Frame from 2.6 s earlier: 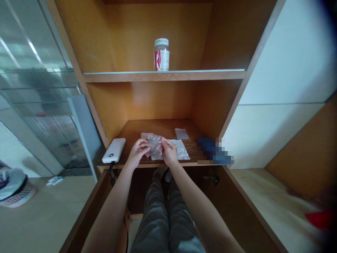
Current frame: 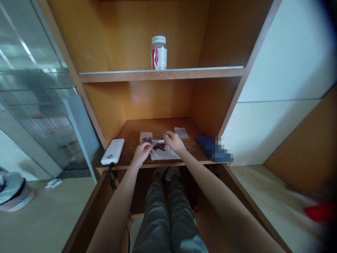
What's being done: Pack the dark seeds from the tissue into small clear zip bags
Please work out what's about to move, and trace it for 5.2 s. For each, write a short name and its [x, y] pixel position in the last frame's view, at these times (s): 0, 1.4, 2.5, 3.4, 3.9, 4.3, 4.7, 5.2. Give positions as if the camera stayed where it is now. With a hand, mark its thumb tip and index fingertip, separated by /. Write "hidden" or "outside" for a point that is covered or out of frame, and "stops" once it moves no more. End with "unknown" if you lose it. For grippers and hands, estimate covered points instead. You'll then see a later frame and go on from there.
small clear zip bag: [181, 132] [181, 132] [160, 139] [159, 146] [161, 145] [161, 142] [160, 143] [157, 144]
left hand: [153, 146]/[154, 148] [150, 144]/[151, 146] [153, 133]/[155, 134] [159, 141]/[159, 143] [160, 145]/[160, 147] [160, 143]/[160, 146] [162, 147]/[163, 139] [160, 150]/[158, 137]
right hand: [165, 136]/[165, 142] [187, 128]/[186, 128] [162, 144]/[163, 147] [160, 145]/[157, 142] [162, 144]/[160, 145] [164, 142]/[163, 143] [164, 143]/[164, 141] [162, 144]/[158, 143]

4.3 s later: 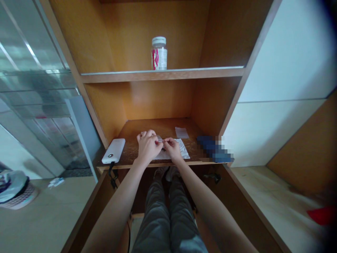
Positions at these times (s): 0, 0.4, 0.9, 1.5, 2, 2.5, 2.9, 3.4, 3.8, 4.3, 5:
small clear zip bag: [161, 142] [159, 143] [157, 144] [154, 146] stops
left hand: [160, 143]/[159, 145] [162, 147]/[163, 139] [159, 150]/[158, 136] [157, 151]/[153, 140] [157, 152]/[153, 142] stops
right hand: [164, 141]/[163, 142] [163, 142]/[163, 141] [161, 144]/[158, 142] [159, 145]/[158, 145] [158, 145]/[156, 145] [166, 137]/[165, 138] [168, 143]/[166, 145] [166, 146]/[166, 148] [159, 145]/[158, 146] [167, 141]/[167, 143] [156, 142]/[156, 144]

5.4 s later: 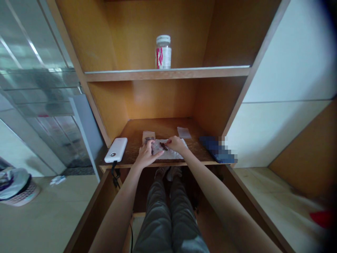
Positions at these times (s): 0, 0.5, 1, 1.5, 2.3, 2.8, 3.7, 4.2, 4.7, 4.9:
pile of dark seeds: [164, 146] [164, 147] [164, 146] [164, 146] [163, 146] [163, 147] [158, 150] [155, 153] [155, 156] [155, 157]
left hand: [162, 152]/[156, 142] [162, 152]/[155, 142] [162, 152]/[155, 142] [162, 153]/[155, 142] [162, 152]/[156, 142] [162, 152]/[156, 142] [153, 145]/[151, 141] stops
right hand: [167, 144]/[167, 145] [161, 142]/[160, 143] [166, 142]/[164, 143] [165, 142]/[165, 143] [168, 148]/[168, 150] [168, 146]/[168, 147] [160, 139]/[160, 140] [157, 144]/[158, 143] [156, 147]/[157, 148] [156, 147]/[157, 149]

